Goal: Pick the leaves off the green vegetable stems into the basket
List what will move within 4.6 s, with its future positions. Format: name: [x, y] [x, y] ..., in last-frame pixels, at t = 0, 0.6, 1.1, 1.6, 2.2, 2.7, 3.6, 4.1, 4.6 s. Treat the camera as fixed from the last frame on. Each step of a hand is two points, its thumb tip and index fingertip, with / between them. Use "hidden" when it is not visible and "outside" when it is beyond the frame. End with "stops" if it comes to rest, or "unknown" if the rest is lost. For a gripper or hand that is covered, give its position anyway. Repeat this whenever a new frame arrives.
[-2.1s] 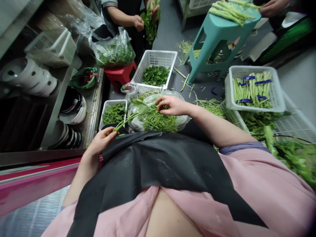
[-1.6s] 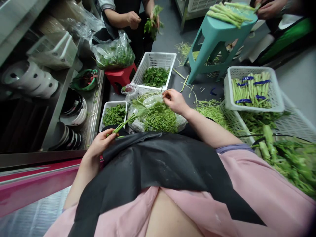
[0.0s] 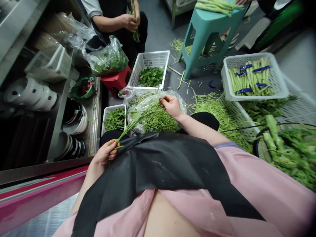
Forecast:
thin leafy green stem sprig: [137, 121] [130, 121] [136, 122] [135, 121] [133, 121] [134, 121] [140, 116] [148, 124] [151, 119]
left hand: [118, 142]/[118, 146] [115, 143]/[116, 145] [122, 144]/[122, 142] [122, 142]/[122, 142] [120, 139]/[122, 142] [122, 135]/[123, 138] [129, 130]/[130, 133] [135, 130]/[135, 133] [137, 130]/[138, 128]
right hand: [158, 98]/[161, 102] [161, 111]/[158, 109] [158, 105]/[156, 107] [162, 103]/[162, 102] [153, 105]/[151, 104] [158, 113]/[154, 115] [156, 99]/[158, 99] [156, 122]/[157, 123] unknown

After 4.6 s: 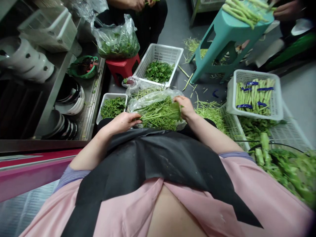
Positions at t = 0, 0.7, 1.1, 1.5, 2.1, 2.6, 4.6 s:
thin leafy green stem sprig: [158, 115] [149, 116] [151, 112] [148, 112] [146, 111] [143, 113] [143, 101]
left hand: [142, 122]/[142, 121] [148, 122]/[145, 124] [147, 118]/[144, 121] [149, 121]/[145, 122] [145, 117]/[143, 121] [142, 115]/[143, 118] [133, 109]/[131, 113]

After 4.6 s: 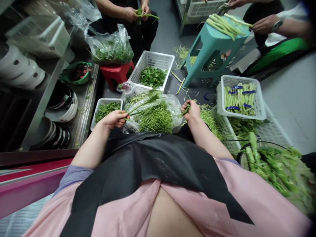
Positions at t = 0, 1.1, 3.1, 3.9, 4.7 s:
thin leafy green stem sprig: [139, 107] [150, 115] hidden hidden hidden
large bunch of leafy green stems: hidden hidden [139, 96] [147, 93] [153, 100]
left hand: [130, 115]/[128, 119] [142, 121]/[139, 124] [124, 115]/[121, 115] [140, 95]/[139, 95] [147, 101]/[143, 102]

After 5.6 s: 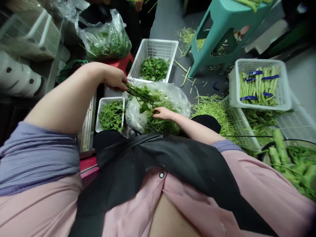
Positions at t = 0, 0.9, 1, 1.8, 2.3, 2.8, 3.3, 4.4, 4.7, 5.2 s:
large bunch of leafy green stems: [142, 94] [161, 87] [168, 95] [252, 51] [179, 89] [160, 96] [162, 100] [144, 97] [117, 92] [145, 95]
left hand: [125, 91]/[120, 90] [144, 109]/[143, 113] [153, 115]/[152, 118] [150, 117]/[150, 112] [165, 118]/[164, 119] [152, 115]/[148, 117] [153, 118]/[148, 126] [132, 125]/[132, 131] [115, 124]/[117, 130] [139, 131]/[135, 130]
right hand: [153, 116]/[151, 113] [158, 122]/[153, 112] [160, 112]/[155, 109] [187, 80]/[186, 75] [162, 103]/[160, 100] [162, 111]/[163, 109] [166, 117]/[168, 111] [175, 108]/[174, 106] [169, 115]/[171, 112] [162, 110]/[152, 107]

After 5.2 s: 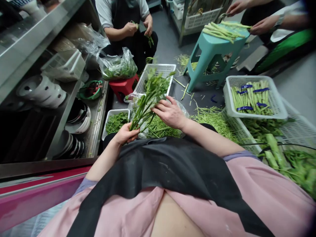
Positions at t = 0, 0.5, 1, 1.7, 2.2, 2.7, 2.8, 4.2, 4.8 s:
large bunch of leafy green stems: [147, 103] [146, 101] [146, 99] [151, 106] [152, 107] [143, 113] [135, 112] [138, 112] [148, 110]
left hand: [140, 130]/[137, 130] [139, 125]/[141, 123] [140, 127]/[142, 124] [140, 131]/[144, 130] [139, 131]/[144, 132] [132, 134]/[136, 134] [128, 133]/[132, 134] [131, 133]/[135, 132] [137, 135]/[140, 133]
right hand: [159, 114]/[151, 112] [164, 123]/[157, 122] [168, 122]/[160, 120] [163, 114]/[171, 112] [161, 114]/[161, 113] unknown

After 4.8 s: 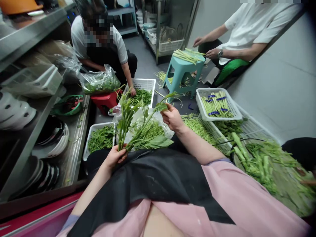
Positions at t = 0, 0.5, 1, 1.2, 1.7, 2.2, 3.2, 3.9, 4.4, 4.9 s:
large bunch of leafy green stems: [134, 123] [139, 125] [135, 125] [135, 126] [133, 129] [120, 128] [126, 129] [133, 131] stops
left hand: [126, 150]/[128, 148] [129, 151]/[131, 147] [127, 149]/[129, 147] [128, 150]/[130, 147] [124, 151]/[126, 150] [116, 153]/[119, 152] [119, 155]/[124, 154] [123, 155]/[129, 156] [122, 158]/[127, 158] [123, 158]/[129, 158]
right hand: [159, 110]/[161, 105] [160, 114]/[159, 109] [162, 110]/[164, 111] [159, 110]/[163, 109] [174, 104]/[173, 101] [154, 124]/[157, 124] [156, 121]/[157, 119] [149, 119]/[151, 118] [177, 108]/[178, 108] [152, 109]/[150, 118]

